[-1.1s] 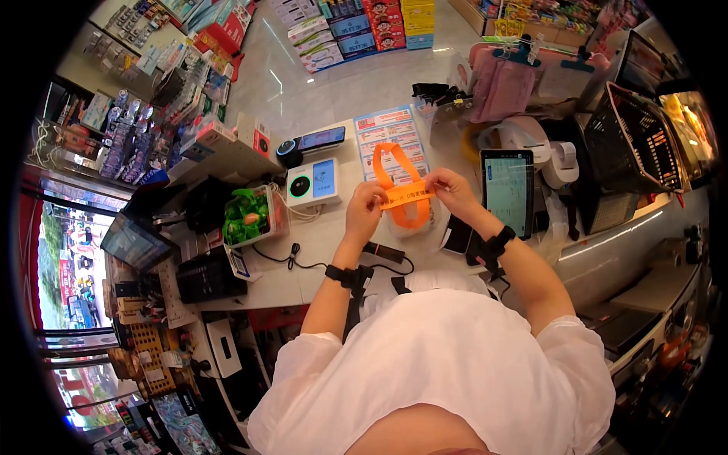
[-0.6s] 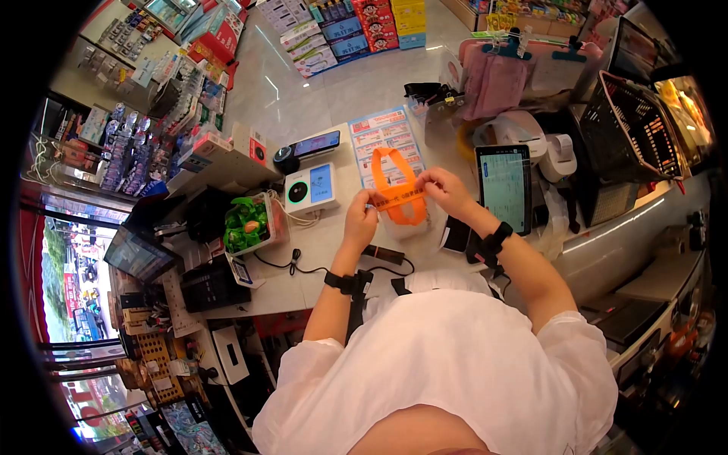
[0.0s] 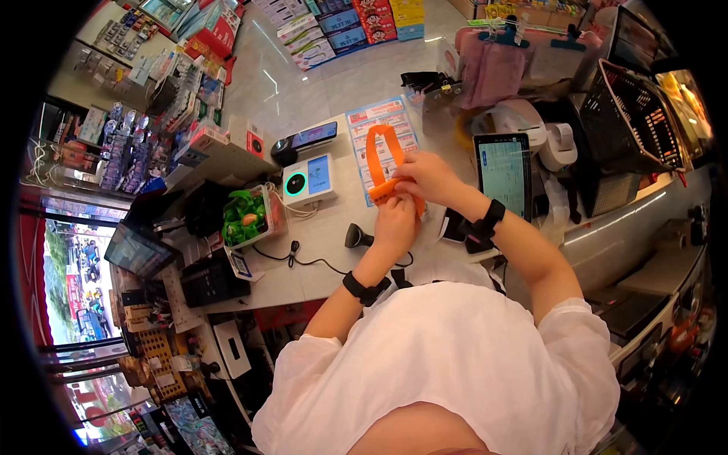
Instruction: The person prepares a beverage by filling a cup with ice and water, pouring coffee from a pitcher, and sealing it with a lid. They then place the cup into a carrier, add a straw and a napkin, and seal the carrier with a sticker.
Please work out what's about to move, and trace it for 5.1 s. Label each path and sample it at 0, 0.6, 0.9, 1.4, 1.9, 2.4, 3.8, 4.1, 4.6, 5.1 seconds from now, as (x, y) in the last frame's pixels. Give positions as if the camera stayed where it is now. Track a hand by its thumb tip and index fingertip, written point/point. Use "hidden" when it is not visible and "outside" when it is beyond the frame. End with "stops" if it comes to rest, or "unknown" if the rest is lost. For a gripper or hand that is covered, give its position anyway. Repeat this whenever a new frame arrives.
drink carrier bag with orange handles: (394, 185) (394, 198) (403, 192) (399, 179) (395, 161) (388, 155) stops
orange sealing sticker: (384, 189) (384, 190) (398, 182) (394, 167) (391, 145) (385, 146) stops
left hand: (414, 212)/(411, 207) (434, 250)/(426, 241) (389, 186)/(382, 159) (383, 131)/(374, 113) (381, 133)/(366, 115) (416, 241)/(413, 241) (325, 310)/(328, 309) (411, 292)/(411, 285) (580, 286)/(582, 284) (634, 126)/(627, 131)
right hand: (403, 186)/(400, 177) (397, 182)/(398, 178) (411, 165)/(411, 162) (450, 235)/(443, 230) (445, 242)/(445, 241) (421, 246)/(420, 240) (435, 291)/(435, 284) (520, 321)/(520, 314) (587, 366)/(586, 361) (645, 317)/(642, 314)

